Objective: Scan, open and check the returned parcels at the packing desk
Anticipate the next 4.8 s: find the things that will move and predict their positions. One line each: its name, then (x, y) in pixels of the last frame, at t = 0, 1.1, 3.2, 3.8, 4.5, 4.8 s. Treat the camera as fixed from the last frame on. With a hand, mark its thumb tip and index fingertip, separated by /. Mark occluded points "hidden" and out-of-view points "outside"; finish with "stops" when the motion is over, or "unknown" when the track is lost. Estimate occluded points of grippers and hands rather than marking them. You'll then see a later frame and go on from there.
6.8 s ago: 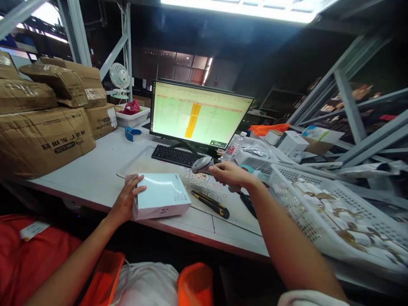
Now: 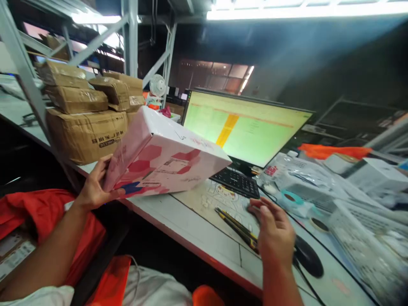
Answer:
grey barcode scanner: hidden (235, 236) (293, 225) stops
flat pink hexagon-pattern box: (163, 157) (170, 170) hidden hidden (164, 169) (165, 192)
yellow and black utility knife: (238, 229) (238, 229) (238, 229) (238, 229) (236, 205) (254, 206)
left hand: (125, 188)/(114, 156) (145, 204)/(134, 185) unknown
right hand: (260, 204)/(259, 198) (241, 246)/(235, 226) (236, 181)/(239, 185) (223, 198)/(224, 192) (238, 202)/(231, 197) (244, 195)/(240, 200)

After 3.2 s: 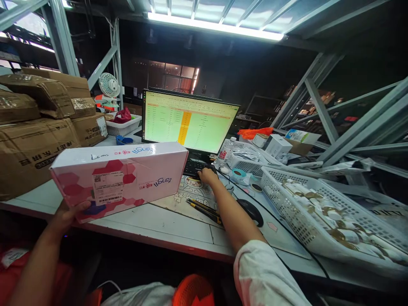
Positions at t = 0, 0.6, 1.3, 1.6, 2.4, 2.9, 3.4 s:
flat pink hexagon-pattern box: hidden hidden (129, 177) (134, 201) (132, 223) (126, 193) hidden
yellow and black utility knife: (205, 212) (205, 212) (202, 191) (213, 189) (206, 180) (209, 193) (183, 174)
right hand: (199, 170)/(202, 173) (191, 189)/(191, 183) (202, 189)/(196, 186) (205, 182)/(203, 187) (204, 192)/(201, 192) (197, 185)/(193, 180) (181, 178)/(179, 173)

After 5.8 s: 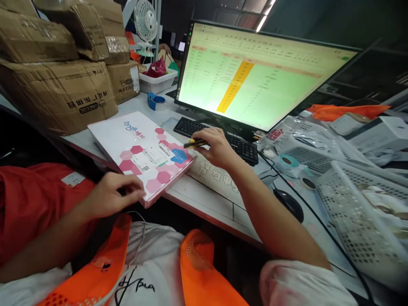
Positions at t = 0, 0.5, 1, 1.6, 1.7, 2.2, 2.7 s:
flat pink hexagon-pattern box: (142, 153) (139, 154) (138, 154) (141, 153) (141, 151) (143, 154) (149, 188)
yellow and black utility knife: (196, 144) (187, 157) (188, 156) (226, 138) (226, 140) (190, 186) (248, 157)
left hand: (142, 192)/(142, 189) (125, 158)/(135, 163) (124, 158)/(135, 165) (129, 158)/(136, 163) (131, 160)/(137, 163) (102, 139)/(88, 126) (99, 137)/(79, 91)
right hand: (192, 149)/(189, 143) (184, 167)/(171, 172) (178, 168)/(173, 175) (213, 145)/(206, 149) (214, 147)/(205, 146) (180, 182)/(182, 176) (257, 135)/(254, 138)

